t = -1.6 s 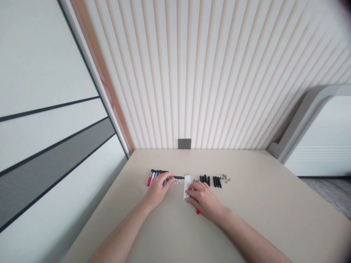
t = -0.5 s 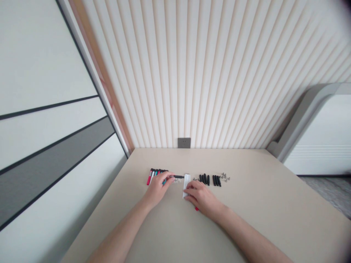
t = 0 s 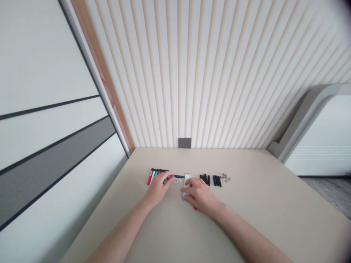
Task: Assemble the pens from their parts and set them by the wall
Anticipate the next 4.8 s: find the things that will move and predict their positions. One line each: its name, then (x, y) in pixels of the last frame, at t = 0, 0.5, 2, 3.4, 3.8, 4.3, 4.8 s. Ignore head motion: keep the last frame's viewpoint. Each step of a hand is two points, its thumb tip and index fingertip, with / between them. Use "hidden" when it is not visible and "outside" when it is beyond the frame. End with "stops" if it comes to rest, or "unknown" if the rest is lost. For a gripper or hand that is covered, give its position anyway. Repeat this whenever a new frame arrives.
black pen grip section: (179, 177) (179, 176) (182, 177) (185, 190) (185, 187) (186, 189) (190, 190)
left hand: (174, 178)/(176, 177) (174, 178)/(176, 177) (178, 180)/(179, 180) (183, 188)/(184, 189) (182, 185)/(183, 185) (183, 190)/(185, 190) (184, 191)/(180, 198)
right hand: (184, 197)/(181, 192) (187, 199)/(183, 190) (199, 180)/(198, 182) (187, 194)/(187, 197) (189, 191)/(188, 194) (190, 189)/(187, 193) (191, 193)/(190, 191)

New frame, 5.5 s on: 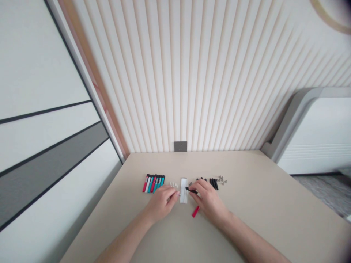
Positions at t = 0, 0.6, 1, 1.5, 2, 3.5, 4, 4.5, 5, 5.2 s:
black pen grip section: (191, 191) (208, 181) hidden hidden hidden hidden hidden hidden hidden hidden
right hand: (193, 192)/(190, 191) (206, 182)/(207, 182) (204, 186)/(202, 180) (206, 188)/(203, 184) (204, 189)/(199, 178) (201, 191)/(196, 180) (220, 170)/(215, 167) (223, 181)/(210, 176) stops

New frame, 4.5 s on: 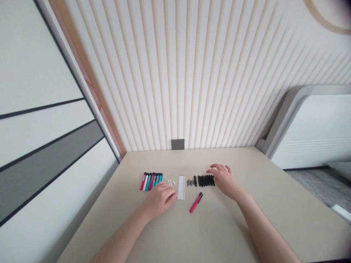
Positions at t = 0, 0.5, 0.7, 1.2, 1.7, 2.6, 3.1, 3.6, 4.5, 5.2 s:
pink pen barrel with black top: (196, 202) (196, 202) (196, 202) (196, 202) (196, 202) (196, 202) (200, 207) (202, 210) (201, 211) (191, 189)
left hand: (176, 194)/(172, 201) (176, 194)/(172, 201) (176, 194)/(173, 201) (176, 194)/(173, 201) (177, 194)/(173, 201) (182, 192)/(181, 200) (193, 209)/(192, 210) (191, 209)/(192, 209) (191, 209)/(192, 210) (188, 189)/(189, 189)
right hand: (219, 178)/(207, 173) (219, 179)/(207, 172) (217, 178)/(207, 172) (215, 176)/(208, 173) (213, 176)/(207, 174) (185, 195)/(179, 190) (220, 177)/(217, 176) (223, 182)/(220, 180) (222, 181)/(220, 178) (192, 185)/(189, 184)

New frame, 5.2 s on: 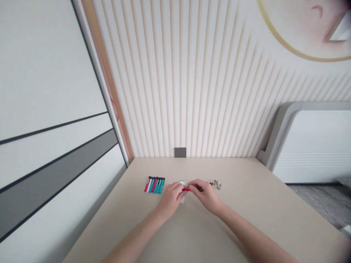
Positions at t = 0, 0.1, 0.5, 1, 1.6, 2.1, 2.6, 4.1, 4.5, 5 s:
pink pen barrel with black top: (189, 189) (188, 184) (189, 187) (186, 186) (187, 186) (184, 182) (141, 182) (147, 185) stops
left hand: (187, 192)/(188, 192) (187, 188)/(188, 188) (189, 193)/(190, 193) (185, 190)/(186, 189) (184, 189)/(184, 189) (184, 191)/(184, 186) (141, 185)/(141, 183) (144, 186)/(147, 184) (144, 184)/(145, 179) (145, 184)/(144, 179)
right hand: (191, 188)/(188, 187) (189, 182)/(187, 179) (192, 186)/(190, 185) (192, 187)/(191, 187) (194, 188)/(192, 190) (196, 185)/(193, 189) (199, 182)/(196, 188) (186, 184)/(182, 187) (178, 183)/(173, 183) (178, 184)/(174, 186)

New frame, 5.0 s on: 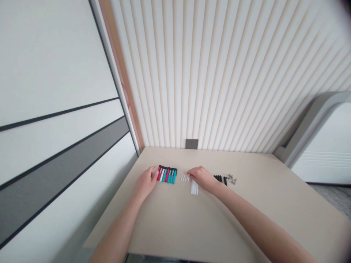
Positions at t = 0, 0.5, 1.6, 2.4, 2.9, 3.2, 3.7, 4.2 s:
teal pen barrel with black top: (174, 176) (174, 176) (174, 176) (174, 176) (174, 177) (175, 177) (197, 183) (206, 182)
left hand: (157, 172)/(156, 167) (161, 170)/(164, 168) (197, 197)/(194, 198) (192, 186)/(189, 189) (175, 186)/(181, 170) (176, 186)/(181, 170) (201, 196)/(200, 172) (195, 184)/(199, 177)
right hand: (191, 174)/(187, 176) (205, 183)/(200, 183) (212, 189)/(208, 189) (209, 190)/(207, 194) (209, 190)/(208, 196) (209, 190)/(208, 196) (204, 186)/(197, 186) (207, 184)/(204, 180)

